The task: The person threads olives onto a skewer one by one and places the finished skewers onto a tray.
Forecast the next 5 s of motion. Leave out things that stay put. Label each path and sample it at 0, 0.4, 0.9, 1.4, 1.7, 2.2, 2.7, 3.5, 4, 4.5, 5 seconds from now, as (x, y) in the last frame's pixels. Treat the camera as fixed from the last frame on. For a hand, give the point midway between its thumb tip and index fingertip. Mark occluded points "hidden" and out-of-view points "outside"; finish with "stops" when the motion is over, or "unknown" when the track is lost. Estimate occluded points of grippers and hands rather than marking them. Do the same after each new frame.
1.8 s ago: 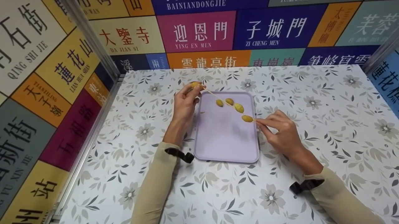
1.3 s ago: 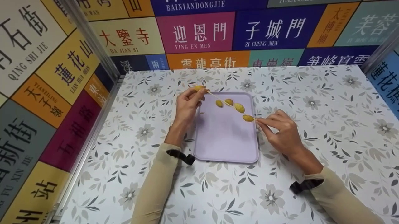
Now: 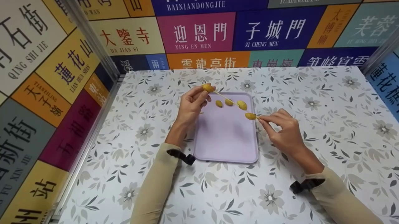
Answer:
yellow-green olive: (208, 88) (209, 88) (213, 90) (215, 91) (217, 92) (219, 94) (222, 96) (227, 97) stops
left hand: (213, 86) (213, 88) (217, 91) (219, 93) (220, 94) (223, 96) (225, 97) (229, 100) (231, 101) (232, 97) (233, 97)

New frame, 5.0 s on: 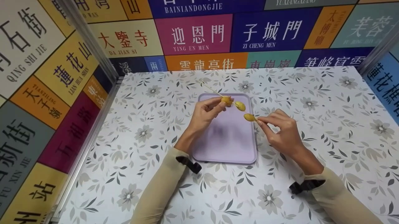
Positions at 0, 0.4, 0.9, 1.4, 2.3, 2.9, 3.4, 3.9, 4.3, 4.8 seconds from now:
yellow-green olive: (217, 105) (217, 105) (217, 105) (217, 105) (218, 105) (213, 93) (200, 87) stops
left hand: (231, 98) (233, 100) (233, 100) (227, 94) (224, 102) (220, 89) (205, 83) (201, 82) stops
right hand: (260, 118) (261, 118) (263, 116) (266, 112) (266, 113) (266, 113) (263, 116) stops

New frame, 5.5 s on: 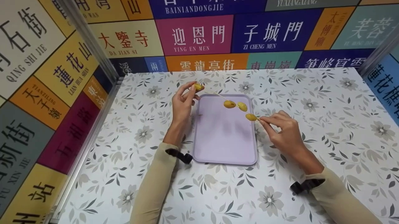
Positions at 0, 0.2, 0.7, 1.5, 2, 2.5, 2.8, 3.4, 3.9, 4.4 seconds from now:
yellow-green olive: (199, 86) (198, 86) (198, 87) (198, 87) (198, 87) (204, 90) (205, 92) (209, 93) (213, 96) (216, 98)
left hand: (199, 82) (199, 82) (199, 82) (199, 82) (199, 83) (206, 86) (207, 88) (212, 88) (216, 93) (219, 95)

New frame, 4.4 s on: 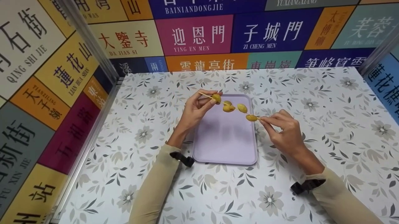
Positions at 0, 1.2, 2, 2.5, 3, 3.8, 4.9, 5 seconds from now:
wooden skewer with olives: (237, 108) (240, 106) (245, 101) (246, 100) (245, 101) (239, 106) stops
yellow-green olive: (229, 108) (231, 105) (236, 99) (237, 98) (237, 99) (231, 105) stops
yellow-green olive: (216, 98) (223, 94) (228, 87) (229, 86) (228, 87) (221, 95) stops
yellow-green olive: (227, 103) (227, 103) (228, 103) (227, 100) (220, 95) (202, 90) stops
left hand: (219, 94) (224, 87) (235, 102) (234, 97) (225, 90) (204, 85) stops
right hand: (263, 118) (266, 117) (269, 113) (270, 113) (270, 113) (265, 117) stops

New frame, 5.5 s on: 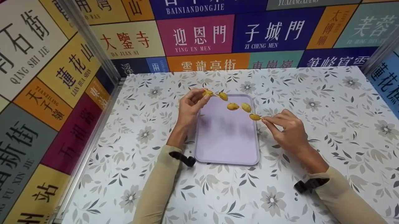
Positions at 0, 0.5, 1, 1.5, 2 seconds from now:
wooden skewer with olives: (241, 108) (240, 107) (238, 108) (231, 112) (234, 112)
yellow-green olive: (208, 93) (212, 95) (212, 91) (213, 87) (224, 95)
left hand: (212, 90) (215, 93) (215, 88) (213, 84) (201, 105)
right hand: (266, 118) (266, 118) (261, 121) (246, 136) (241, 132)

